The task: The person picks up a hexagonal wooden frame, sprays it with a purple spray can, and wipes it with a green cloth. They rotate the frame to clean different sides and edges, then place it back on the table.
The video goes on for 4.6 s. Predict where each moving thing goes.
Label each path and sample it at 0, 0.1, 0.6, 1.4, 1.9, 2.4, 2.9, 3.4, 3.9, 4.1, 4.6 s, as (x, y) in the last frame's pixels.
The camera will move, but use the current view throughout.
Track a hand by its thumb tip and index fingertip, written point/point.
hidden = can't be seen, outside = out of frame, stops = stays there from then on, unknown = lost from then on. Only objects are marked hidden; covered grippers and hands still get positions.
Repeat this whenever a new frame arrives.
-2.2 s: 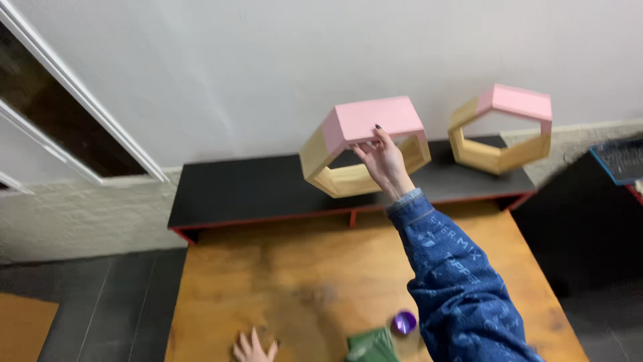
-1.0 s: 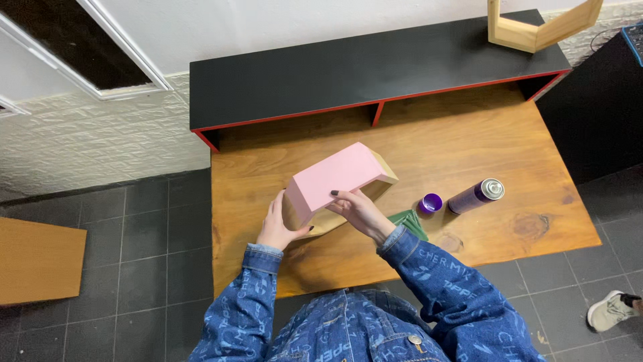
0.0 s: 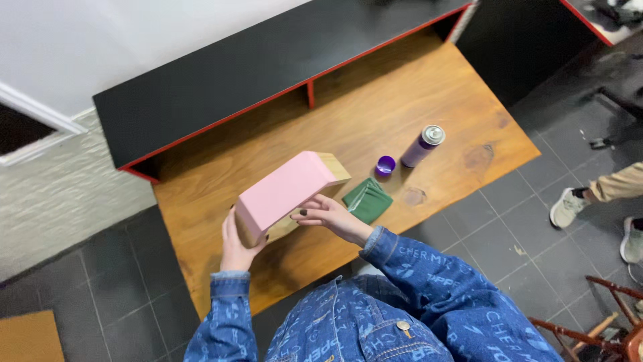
purple spray can: (422, 147) (422, 147) (422, 147) (417, 152) (432, 152) (426, 160) (408, 184) (400, 199) (406, 192) (403, 191) (396, 194)
left hand: (267, 240)/(233, 206) (267, 239)/(232, 206) (266, 226)/(230, 198) (258, 228)/(231, 206) (260, 225)/(232, 205) stops
right hand: (302, 213)/(298, 200) (322, 207)/(316, 194) (426, 156)/(442, 146) (406, 153)/(427, 136) (443, 127)/(467, 112) (444, 137)/(454, 138) (413, 162)/(432, 143) (398, 172)/(416, 150) (401, 167)/(414, 146) (399, 170)/(414, 151) (390, 176)/(398, 150)

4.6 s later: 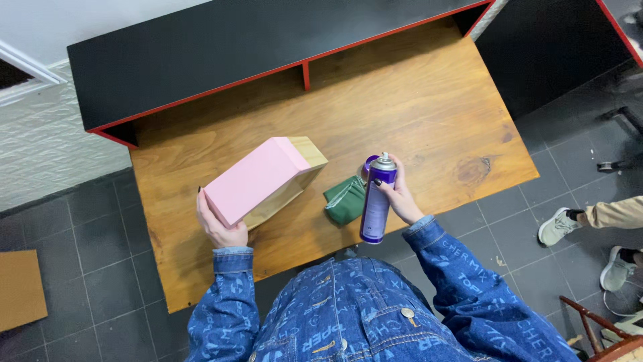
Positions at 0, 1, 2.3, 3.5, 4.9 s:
pink and wood hexagonal frame: (263, 183) (264, 194) (250, 198) (246, 199) (225, 205)
purple spray can: (378, 199) (353, 202) (323, 200) (330, 194) (322, 192)
left hand: (232, 217)/(201, 190) (224, 213)/(203, 181) (215, 207)/(200, 171) (284, 227)/(264, 208) (204, 185)/(227, 170)
right hand: (375, 180)/(388, 154) (336, 198)/(330, 161) (298, 217)/(266, 197) (327, 217)/(305, 187) (304, 212)/(273, 197)

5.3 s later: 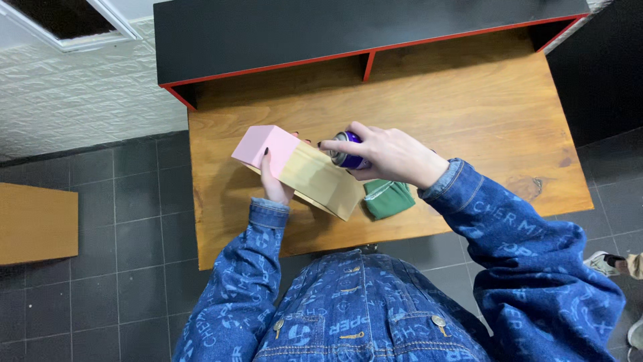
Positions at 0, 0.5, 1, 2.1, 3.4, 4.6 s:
pink and wood hexagonal frame: (298, 172) (295, 169) (291, 168) (281, 150) (286, 169) (300, 176)
purple spray can: (364, 154) (386, 170) (393, 199) (371, 160) (395, 195) (386, 204)
left hand: (268, 148)/(295, 134) (255, 137)/(279, 129) (305, 189)/(311, 185) (270, 154)/(301, 145) (241, 147)/(277, 136) (257, 150)/(289, 142)
right hand: (357, 173)/(330, 148) (382, 188)/(361, 159) (385, 213)/(367, 183) (344, 175)/(322, 151) (373, 206)/(351, 183) (363, 214)/(351, 184)

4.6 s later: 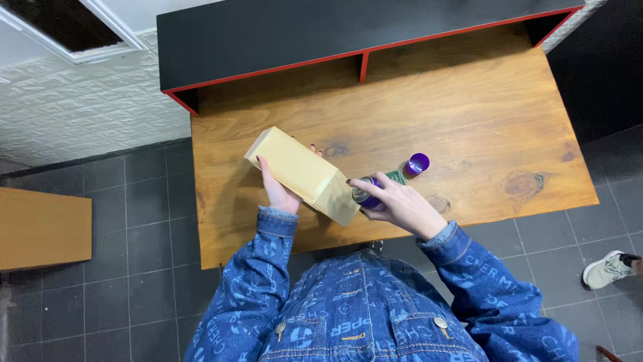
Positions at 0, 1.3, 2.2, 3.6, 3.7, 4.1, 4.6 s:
pink and wood hexagonal frame: (302, 176) (301, 170) (255, 150) (289, 170) (288, 170) (279, 171) (277, 168)
purple spray can: (387, 201) (393, 190) (381, 163) (356, 160) (361, 161) (402, 201) (374, 197)
left hand: (260, 150)/(292, 142) (258, 147)/(281, 132) (226, 175)/(242, 121) (234, 171)/(252, 134) (231, 169)/(247, 132) (213, 175)/(226, 139) (208, 174)/(220, 142)
right hand: (365, 212)/(352, 182) (374, 201)/(362, 169) (364, 179)/(351, 144) (328, 180)/(303, 149) (337, 180)/(314, 150) (385, 209)/(373, 177) (358, 209)/(349, 179)

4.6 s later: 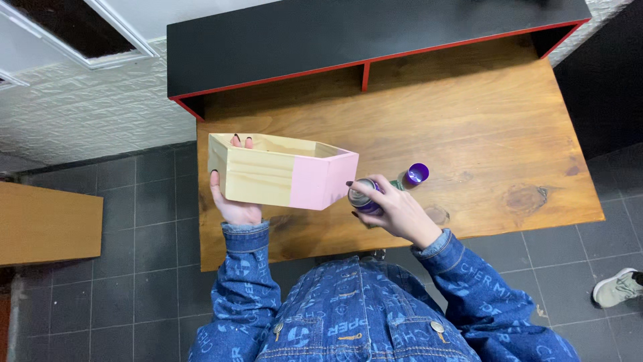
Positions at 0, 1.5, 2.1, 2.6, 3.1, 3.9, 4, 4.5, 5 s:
pink and wood hexagonal frame: (282, 171) (281, 188) (287, 187) (303, 164) (313, 172) (302, 170) (301, 167) (288, 138) (294, 125)
purple spray can: (376, 202) (385, 203) (380, 200) (329, 209) (329, 179) (403, 162) (401, 166) (389, 200) (351, 221)
left hand: (215, 174)/(229, 144) (278, 156)/(281, 160) (264, 163)/(275, 164) (240, 177)/(262, 168) (249, 192)/(268, 182) (223, 201)/(248, 190) (219, 198)/(244, 187) (213, 181)/(232, 169) (222, 159)/(241, 148)
right hand: (360, 214)/(352, 184) (371, 203)/(376, 173) (368, 197)/(377, 166) (322, 225)/(307, 202) (318, 190)/(298, 165) (385, 163)/(379, 127) (385, 167)/(380, 131) (373, 204)/(365, 174) (343, 232)/(329, 209)

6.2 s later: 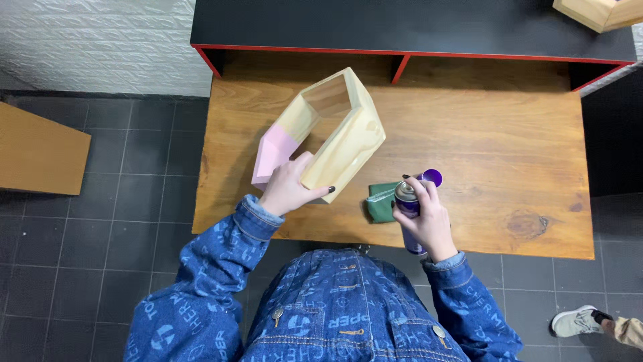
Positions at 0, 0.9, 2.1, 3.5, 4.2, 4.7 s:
pink and wood hexagonal frame: (320, 137) (304, 148) (310, 158) (336, 162) (331, 178) (332, 178)
purple spray can: (411, 215) (401, 215) (392, 212) (424, 190) (384, 136) (336, 144)
left hand: (329, 192)/(314, 167) (316, 209)/(314, 192) (327, 217)/(325, 207) (310, 202)/(286, 187) (304, 219)/(280, 204) (306, 218)/(283, 202)
right hand: (395, 208)/(406, 177) (387, 213)/(393, 184) (380, 223)/(376, 194) (399, 193)/(391, 165) (362, 142)/(348, 117) (314, 154)/(295, 133)

